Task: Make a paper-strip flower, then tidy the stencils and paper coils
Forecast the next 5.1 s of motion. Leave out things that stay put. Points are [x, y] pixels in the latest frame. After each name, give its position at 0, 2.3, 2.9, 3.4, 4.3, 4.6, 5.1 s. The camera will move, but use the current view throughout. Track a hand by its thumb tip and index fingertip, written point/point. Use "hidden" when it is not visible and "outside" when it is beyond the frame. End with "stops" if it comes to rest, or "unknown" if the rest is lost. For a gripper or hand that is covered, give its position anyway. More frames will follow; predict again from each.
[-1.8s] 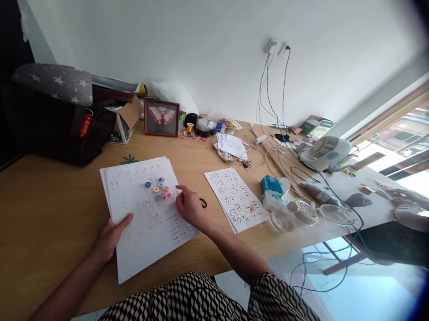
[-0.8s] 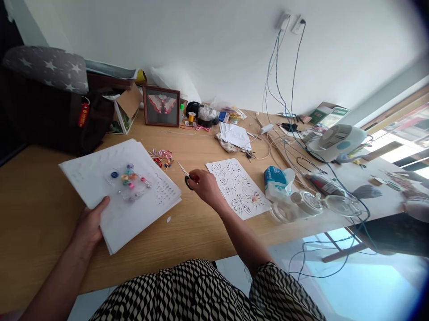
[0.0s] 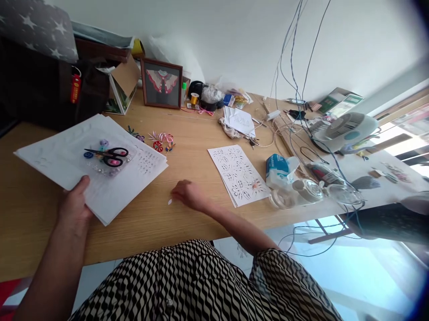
stack of white stencil sheets: [94, 165] [165, 174] [212, 135] [206, 131] [223, 128] [227, 124] [225, 120]
clear plastic box of paper coils: [105, 158] [167, 171] [211, 134] [204, 129] [221, 127] [227, 123] [223, 118]
black-handled scissors: [109, 155] [175, 165] [218, 132] [210, 128] [226, 124] [231, 120] [226, 117]
loose pile of white papers: [239, 121] [239, 121] [239, 121] [239, 121] [250, 118] stops
left hand: [93, 177]/[88, 169] [151, 171]/[145, 168] [193, 147]/[194, 145] unknown
right hand: [176, 191]/[174, 193] [204, 189]/[197, 174] [227, 153]/[228, 146] [220, 142]/[220, 139] [250, 129]/[247, 131] [241, 128]/[242, 127] [224, 137]/[223, 125]

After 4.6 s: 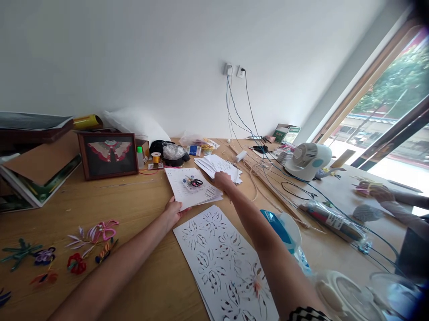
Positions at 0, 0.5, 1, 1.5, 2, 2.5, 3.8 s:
stack of white stencil sheets: [192, 186] [190, 181] [190, 178] [191, 179] [189, 184] stops
clear plastic box of paper coils: [192, 184] [188, 178] [186, 173] [188, 175] stops
black-handled scissors: [195, 182] [189, 178] [188, 173] [189, 175] stops
floral cut-out stencil sheets: [221, 263] [221, 263] [221, 263] [221, 263] [221, 263] [221, 263] [207, 266]
left hand: [186, 204]/[181, 193] [187, 197]/[184, 190] [185, 184]/[184, 186] [185, 194]/[181, 194] [197, 218]/[194, 211] outside/[116, 287] outside
right hand: [212, 183]/[213, 181] [193, 201]/[190, 185] [200, 194]/[189, 188] [198, 194]/[190, 190] [197, 201]/[190, 197] [184, 239]/[177, 229] [225, 282]/[237, 256]

